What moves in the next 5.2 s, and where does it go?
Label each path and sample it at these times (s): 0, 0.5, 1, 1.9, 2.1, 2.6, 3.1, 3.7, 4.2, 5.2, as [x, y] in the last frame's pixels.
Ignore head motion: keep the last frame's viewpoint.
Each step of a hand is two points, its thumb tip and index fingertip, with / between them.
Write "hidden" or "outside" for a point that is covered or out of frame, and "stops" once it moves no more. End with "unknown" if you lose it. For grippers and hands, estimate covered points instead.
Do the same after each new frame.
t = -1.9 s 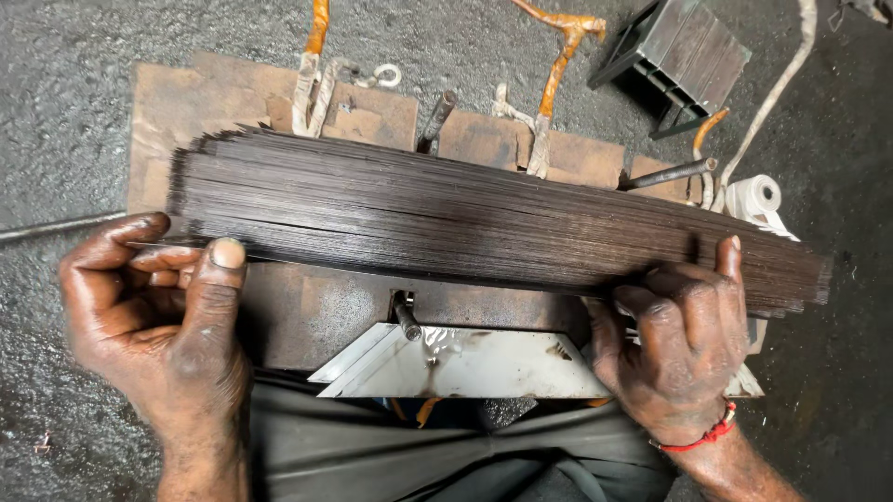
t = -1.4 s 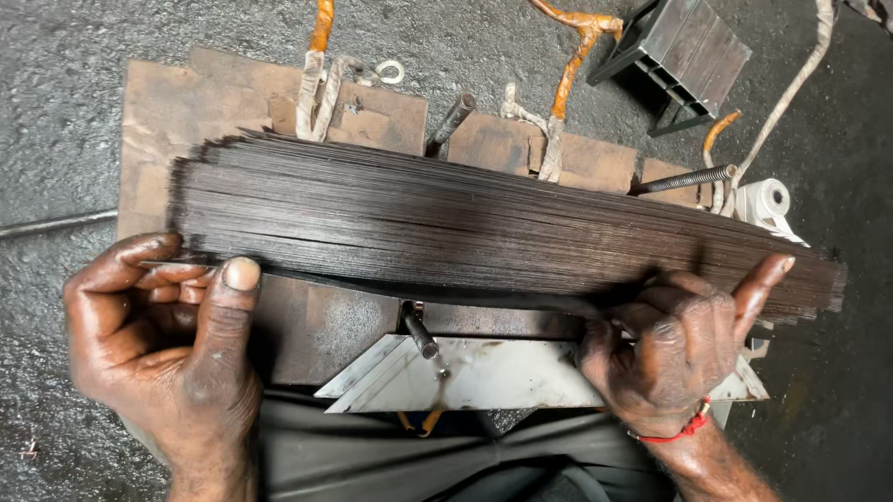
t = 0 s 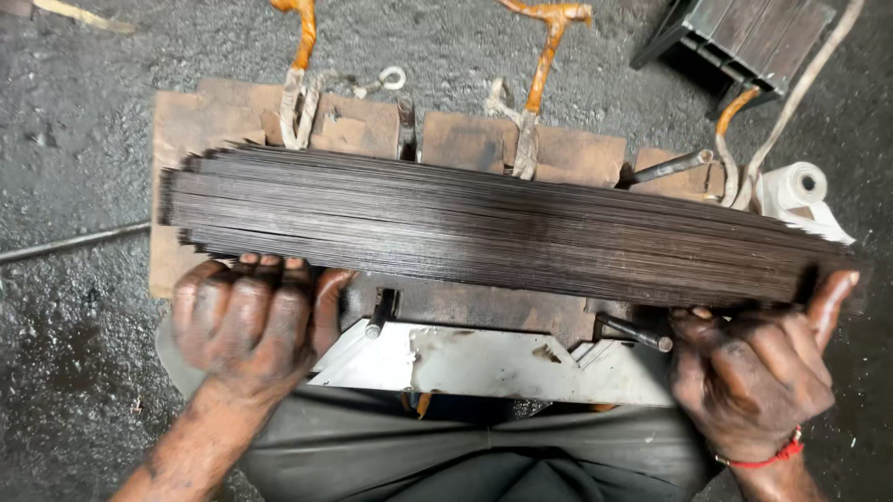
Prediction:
thin steel lamination strip: [544, 371] [544, 371] [535, 375] [599, 311] [517, 303] [537, 297] [551, 300] [560, 298] [547, 296] [574, 291]
left hand: [340, 276]/[297, 272] [390, 372]/[361, 355] [481, 405]/[504, 336] [569, 356]/[586, 316] [649, 357]/[666, 324] [702, 352]/[740, 315] [735, 360]/[757, 323] [719, 354]/[757, 315] [723, 354]/[751, 314] [492, 293]/[513, 275]
right hand: [688, 323]/[684, 324] [592, 418]/[594, 366] [585, 407]/[572, 355] [718, 357]/[742, 357] [707, 345]/[747, 345] [725, 323]/[755, 317] [723, 317]/[757, 313] [726, 321]/[762, 311] [719, 320]/[745, 317] [720, 330]/[732, 332]

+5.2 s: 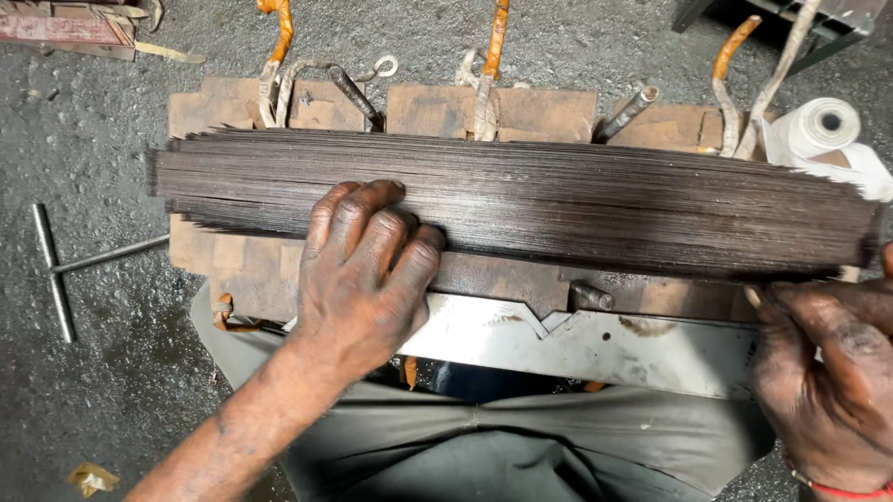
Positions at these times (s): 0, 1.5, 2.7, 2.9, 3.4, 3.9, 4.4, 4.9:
thin steel lamination strip: [537, 262] [543, 274] [510, 254] hidden hidden hidden hidden hidden
thin steel lamination strip: [537, 349] [537, 349] [537, 349] [537, 349] [537, 349] [540, 344] [429, 273] [384, 251]
left hand: [421, 260]/[430, 235] [416, 242]/[415, 252] [413, 281]/[423, 261] [421, 263]/[427, 242] [462, 361]/[496, 282] [493, 373]/[549, 307] [224, 281]/[225, 269] [246, 267]/[210, 247]
right hand: [744, 313]/[759, 315] [734, 313]/[735, 317] [710, 276]/[713, 279] [674, 310]/[692, 291] [581, 379]/[558, 320] [591, 389]/[575, 330] [700, 297]/[689, 257] [350, 275]/[348, 243]

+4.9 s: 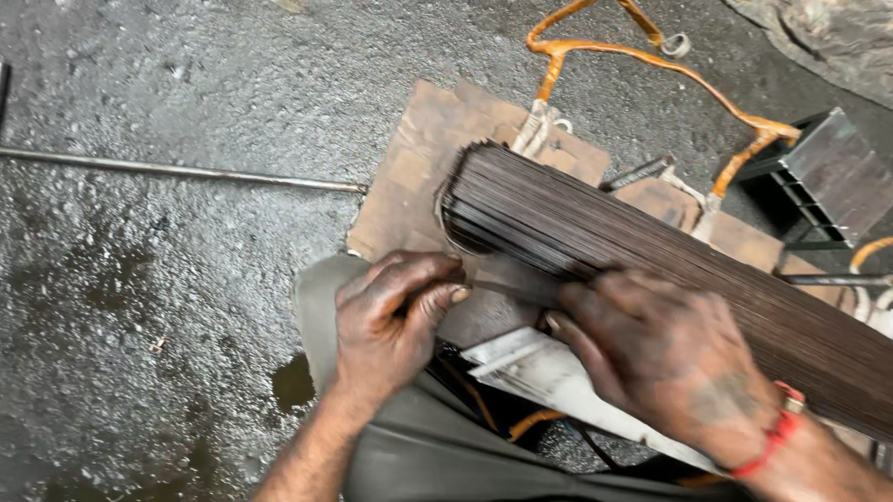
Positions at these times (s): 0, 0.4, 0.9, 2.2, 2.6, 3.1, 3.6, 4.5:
thin steel lamination strip: [698, 349] [662, 341] [666, 343] [671, 306] [673, 318] [662, 325] [642, 333] [657, 327]
left hand: [460, 289]/[443, 260] [455, 272]/[396, 218] [456, 261]/[388, 216] [451, 245]/[416, 207] [449, 247]/[419, 209] [450, 246]/[409, 203] [404, 228]/[391, 212] [448, 246]/[371, 208]
right hand: [569, 336]/[573, 303] [542, 294]/[545, 270] [519, 347]/[522, 325] [523, 278]/[525, 248] [513, 269]/[517, 249] [500, 259]/[501, 233] [720, 386]/[751, 379] [745, 383]/[772, 381]

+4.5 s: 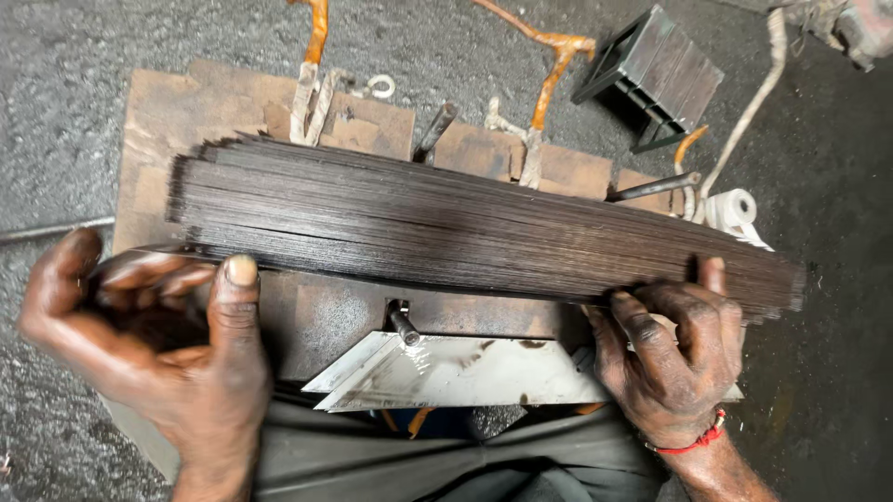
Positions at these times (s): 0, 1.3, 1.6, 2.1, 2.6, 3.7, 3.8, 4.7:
thin steel lamination strip: [488, 291] [527, 294] hidden hidden hidden hidden hidden hidden
thin steel lamination strip: [537, 374] [537, 374] [537, 374] [538, 371] [563, 335] [526, 312] [531, 313] [538, 314]
left hand: [228, 274]/[82, 263] [350, 282]/[328, 283] [527, 453]/[534, 399] [485, 413]/[525, 343] [405, 349]/[433, 302] [720, 362]/[743, 327] [735, 365]/[757, 328] [728, 367]/[742, 329]
right hand: [598, 308]/[615, 302] [679, 342]/[688, 322] [584, 409]/[587, 356] [584, 410]/[570, 349] [804, 400]/[812, 384] [690, 333]/[702, 336] [689, 334]/[702, 338] [689, 340]/[710, 335]

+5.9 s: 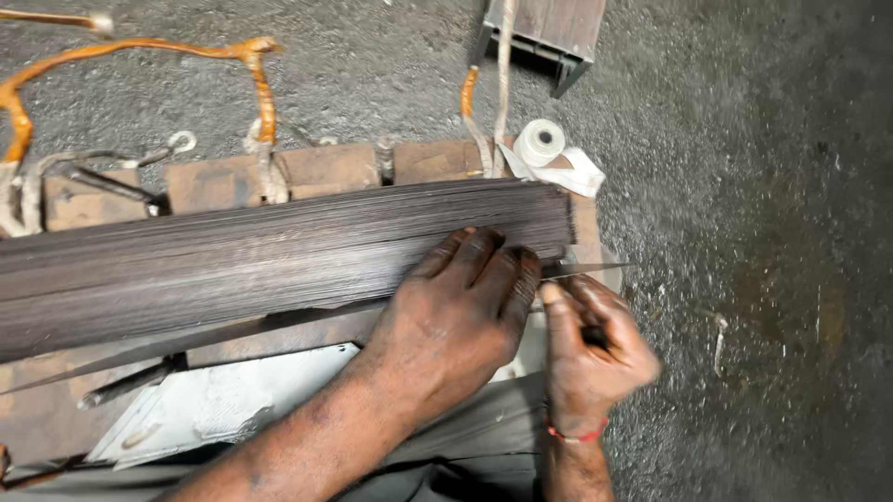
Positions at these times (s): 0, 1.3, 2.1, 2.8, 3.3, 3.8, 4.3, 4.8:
thin steel lamination strip: [314, 318] [357, 303] [352, 300] [357, 299] [343, 299] [315, 300] hidden hidden
thin steel lamination strip: [307, 379] [307, 379] [307, 379] [307, 379] [307, 379] [307, 379] [307, 379] [371, 385]
left hand: [495, 311]/[515, 261] [213, 352]/[205, 336] [216, 341]/[210, 317] [237, 336]/[218, 309] [157, 370]/[163, 329] [132, 361]/[126, 335] [120, 342]/[125, 328] [323, 437]/[319, 320]
right hand: [558, 290]/[577, 280] [539, 297]/[537, 296] [527, 284]/[528, 280] [532, 292]/[529, 287] [526, 284]/[524, 277] [505, 273]/[493, 268] [495, 289]/[491, 278] [443, 398]/[403, 343]

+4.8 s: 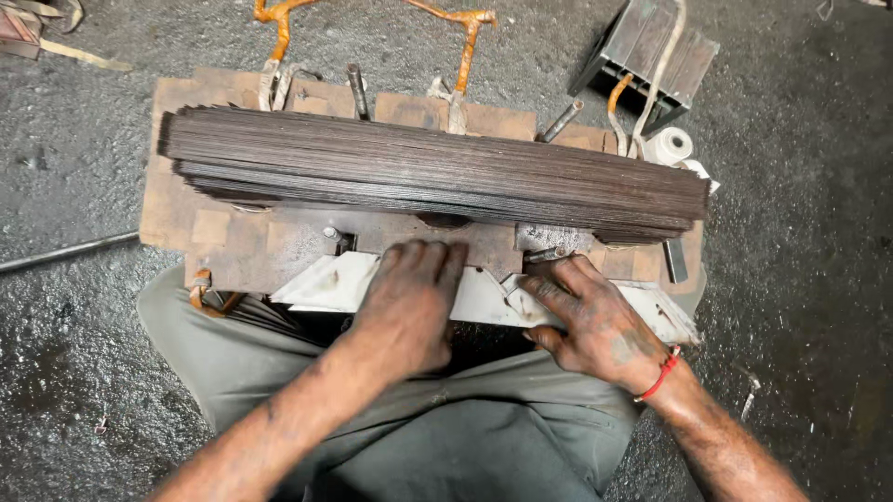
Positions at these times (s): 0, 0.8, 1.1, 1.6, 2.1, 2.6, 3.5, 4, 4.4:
thin steel lamination strip: [495, 301] [488, 296] [431, 222] [439, 215] [407, 196] [381, 183] [396, 212] [400, 213] [441, 224]
left hand: [436, 339]/[460, 241] [396, 326]/[431, 285] [223, 234]/[221, 216] [274, 234]/[259, 220] [239, 221]/[182, 195] [230, 199]/[185, 177] [140, 177]/[147, 181] [204, 187]/[157, 187] [241, 196]/[214, 180]
right hand: [541, 336]/[521, 279] [583, 332]/[551, 297] [609, 248]/[607, 226] [390, 231]/[365, 203] [273, 199]/[261, 177] [243, 181]/[218, 157] [485, 234]/[494, 213] [497, 227]/[509, 221] [536, 235]/[530, 218]

